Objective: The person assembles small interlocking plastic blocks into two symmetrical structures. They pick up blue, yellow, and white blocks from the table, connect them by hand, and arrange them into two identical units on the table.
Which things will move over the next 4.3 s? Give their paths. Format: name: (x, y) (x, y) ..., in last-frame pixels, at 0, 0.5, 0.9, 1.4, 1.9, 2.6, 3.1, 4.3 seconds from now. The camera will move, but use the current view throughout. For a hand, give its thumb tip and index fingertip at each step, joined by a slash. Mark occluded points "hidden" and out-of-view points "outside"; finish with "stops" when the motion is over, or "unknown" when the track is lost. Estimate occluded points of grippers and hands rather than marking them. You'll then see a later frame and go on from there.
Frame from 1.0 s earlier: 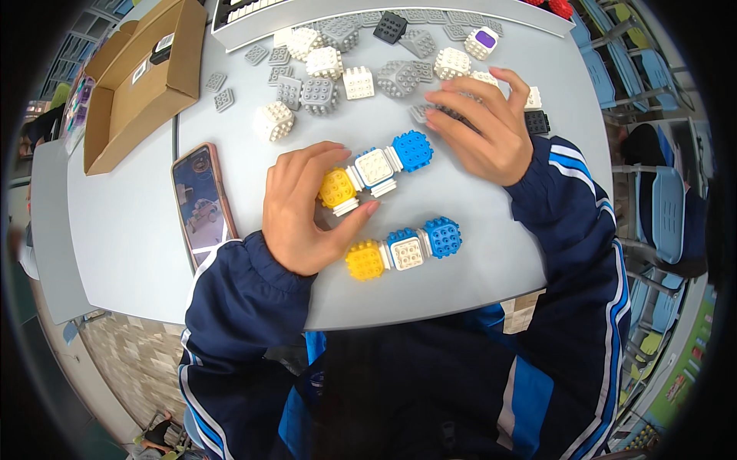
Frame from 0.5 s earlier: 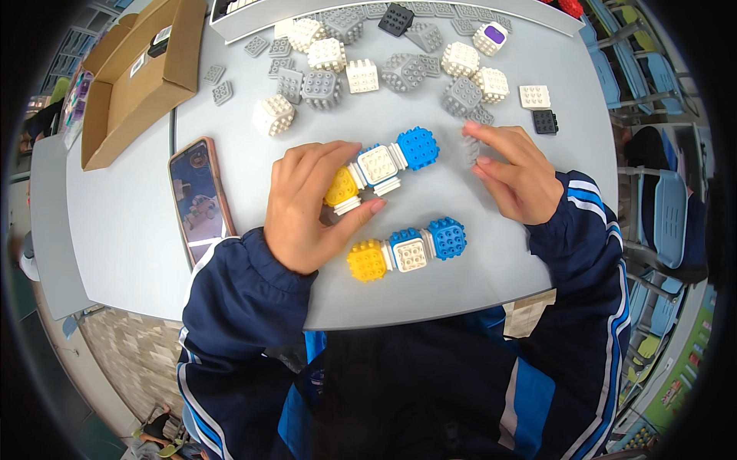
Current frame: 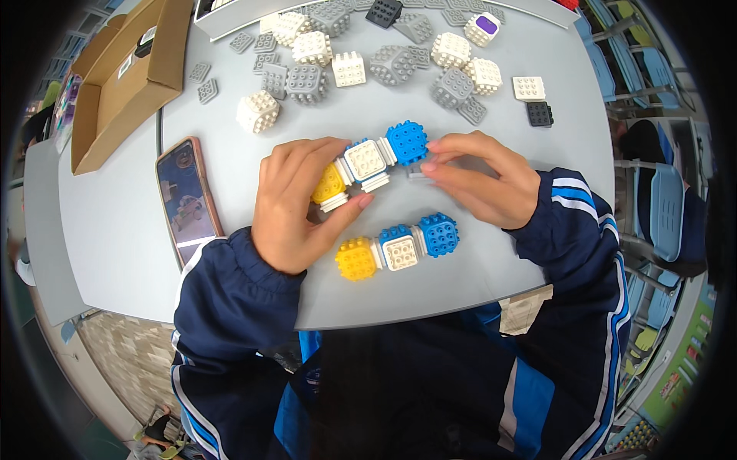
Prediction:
yellow, white and blue block assembly: (365, 160) (368, 163) (368, 162) (368, 161) (372, 170) (370, 177) (369, 176) (395, 174)
left hand: (353, 198)/(345, 148) (351, 198)/(346, 148) (352, 198)/(348, 147) (356, 199)/(349, 146) (357, 205)/(354, 150) (360, 210)/(355, 159) (369, 205)/(356, 161) (383, 206)/(367, 163)
right hand: (440, 185)/(427, 169) (438, 186)/(431, 167) (434, 177)/(431, 159) (434, 181)/(425, 168) (420, 183)/(397, 130) (423, 182)/(400, 144) (425, 184)/(388, 123) outside

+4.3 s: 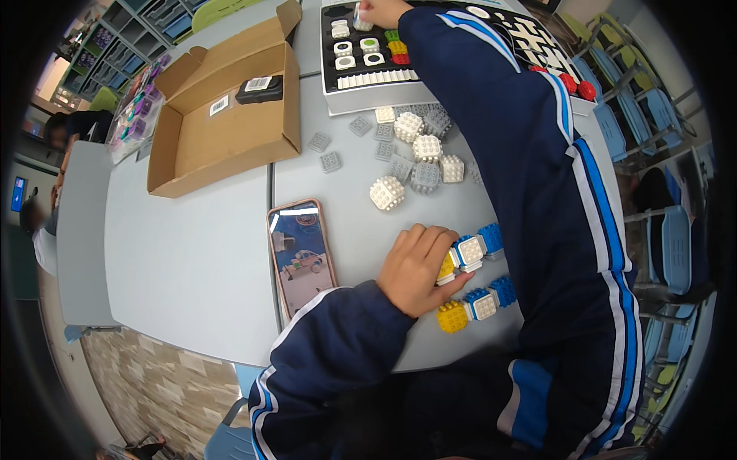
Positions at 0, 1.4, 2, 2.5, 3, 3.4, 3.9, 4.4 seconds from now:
yellow, white and blue block assembly: (470, 250) (463, 251) (463, 251) (445, 256) (433, 268) (437, 265) (431, 272) (434, 275)
small gray connector plate: hidden (491, 254) (491, 254) (476, 258) (463, 280) stops
white joint block with blue face: hidden hidden (517, 226) (489, 233) (470, 237) (465, 237) stops
second white joint block with blue face: hidden hidden (541, 202) (510, 212) (492, 216) (496, 210) stops
left hand: (459, 273)/(451, 242) (424, 265)/(360, 198) (442, 281)/(440, 228) (417, 277)/(436, 238) (402, 289)/(426, 241) (434, 293)/(444, 249) (430, 282)/(437, 245) (434, 285)/(439, 248)
right hand: (352, 18)/(350, 12) (348, 6)/(349, 1) (547, 232)/(525, 216) (516, 240)/(498, 228) (494, 246)/(482, 232) (493, 245)/(485, 219) (484, 265)/(476, 238) (480, 266)/(473, 244)

